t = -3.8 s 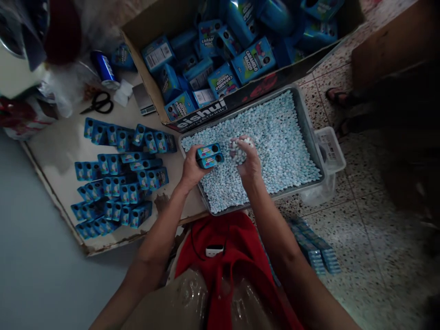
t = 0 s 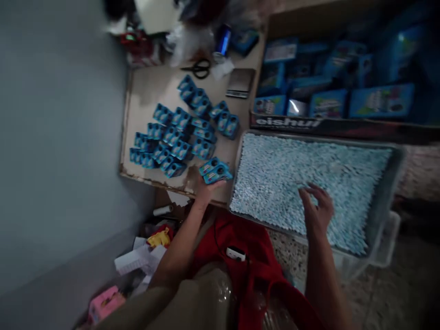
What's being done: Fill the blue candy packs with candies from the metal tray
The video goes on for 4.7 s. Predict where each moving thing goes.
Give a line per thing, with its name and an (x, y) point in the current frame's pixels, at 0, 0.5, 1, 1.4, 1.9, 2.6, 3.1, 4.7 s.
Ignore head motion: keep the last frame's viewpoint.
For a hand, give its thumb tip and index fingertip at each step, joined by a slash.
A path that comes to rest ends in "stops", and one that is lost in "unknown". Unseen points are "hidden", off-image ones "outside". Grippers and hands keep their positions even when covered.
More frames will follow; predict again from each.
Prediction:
pair of blue candy packs: (215, 171) (182, 168) (150, 164) stops
pair of blue candy packs: hidden hidden hidden (315, 66) (314, 75) (320, 146) (262, 169) (292, 185)
right hand: (299, 190)/(299, 191) (283, 166)/(285, 166) (356, 68)/(356, 60) (347, 52)/(343, 58) (340, 94)/(359, 77) (336, 151)/(351, 139) (256, 179)/(278, 157) unknown

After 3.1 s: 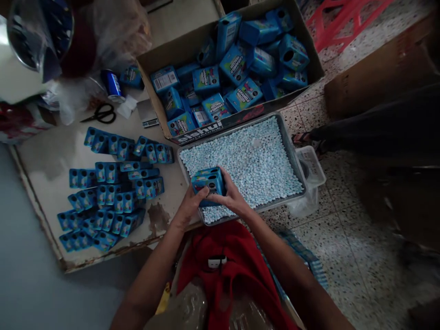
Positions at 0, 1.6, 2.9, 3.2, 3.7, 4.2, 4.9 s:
pair of blue candy packs: (208, 185) (239, 181) (220, 174) (223, 176) (199, 164) (222, 171) (222, 176)
left hand: (209, 187)/(208, 182) (240, 194)/(240, 163) (228, 184)/(221, 166) (230, 184)/(222, 166) (206, 177)/(195, 156) (226, 184)/(221, 156) (229, 188)/(220, 167)

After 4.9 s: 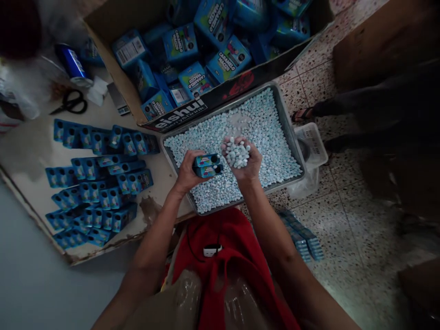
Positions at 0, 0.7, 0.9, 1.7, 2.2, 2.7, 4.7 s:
pair of blue candy packs: (208, 166) (204, 159) (200, 156) (198, 162) (203, 167) (202, 168) (45, 162)
left hand: (216, 178)/(205, 156) (213, 172)/(198, 152) (208, 170)/(192, 151) (204, 171)/(190, 155) (205, 174)/(196, 157) (207, 179)/(194, 161) (70, 62)/(60, 46)
right hand: (245, 140)/(238, 144) (236, 163)/(224, 157) (219, 191)/(216, 179) (224, 134)/(228, 133) (211, 155)/(194, 162) (241, 157)/(235, 156) (213, 81)/(225, 50)

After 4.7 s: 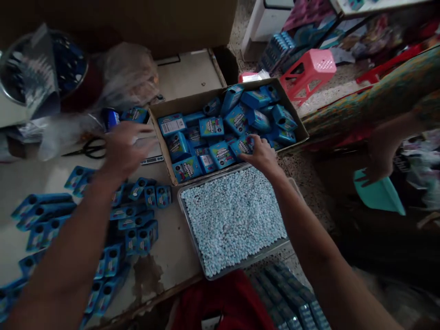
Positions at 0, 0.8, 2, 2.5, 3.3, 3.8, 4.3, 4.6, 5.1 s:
pair of blue candy packs: hidden (208, 141) (256, 218) (243, 228) (208, 217) (212, 218) (249, 219) (265, 215) (239, 212)
left hand: (154, 140)/(151, 131) (193, 147)/(187, 131) (269, 218)/(249, 189) (263, 249)/(236, 224) (217, 223)/(205, 208) (218, 226)/(210, 204) (253, 228)/(243, 201) (268, 220)/(263, 205) (244, 225)/(236, 203)
right hand: (241, 154)/(250, 137) (240, 149)/(238, 137) (257, 228)/(245, 194) (253, 242)/(246, 215) (224, 195)/(216, 189) (262, 199)/(259, 190) (260, 202)/(254, 194) (272, 200)/(263, 194) (273, 196)/(268, 197)

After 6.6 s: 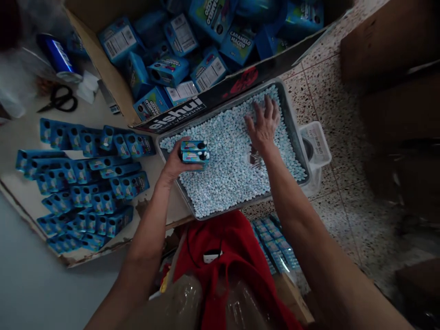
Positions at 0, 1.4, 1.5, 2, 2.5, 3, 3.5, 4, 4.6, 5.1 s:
pair of blue candy packs: (195, 152) (198, 164) (199, 167) (198, 165) (194, 166) (195, 166) (199, 164) (201, 182) (143, 177) (142, 168)
left hand: (203, 170)/(193, 141) (211, 176)/(196, 154) (212, 178)/(197, 156) (205, 179)/(187, 157) (204, 182)/(186, 160) (208, 176)/(196, 158) (208, 184)/(194, 156) (208, 201)/(193, 170) (154, 180)/(134, 172) (120, 86)/(113, 75)
right hand: (245, 116)/(250, 109) (225, 152)/(210, 161) (218, 159)/(203, 168) (219, 190)/(221, 169) (220, 144)/(223, 142) (222, 162)/(201, 163) (237, 170)/(237, 163) (203, 190)/(201, 170) (181, 177)/(180, 165) (169, 79)/(148, 56)

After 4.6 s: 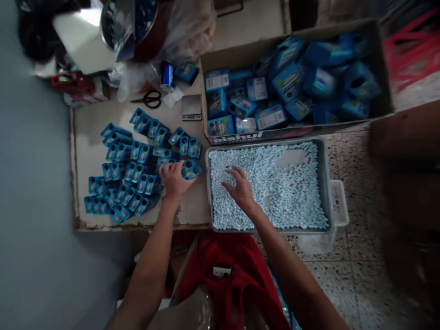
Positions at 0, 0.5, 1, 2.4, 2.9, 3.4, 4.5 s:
pair of blue candy packs: hidden (231, 100) (251, 95) (253, 164) (232, 206) (220, 191) (257, 181)
left hand: (197, 174)/(187, 163) (214, 103)/(212, 95) (217, 105)/(213, 79) (264, 170)/(246, 153) (229, 218)/(242, 181) (225, 200)/(219, 195) (264, 200)/(257, 165)
right hand: (223, 180)/(225, 171) (248, 109)/(242, 92) (253, 111)/(267, 77) (259, 172)/(266, 167) (250, 203)/(234, 199) (268, 163)/(264, 164) (275, 165)/(263, 167)

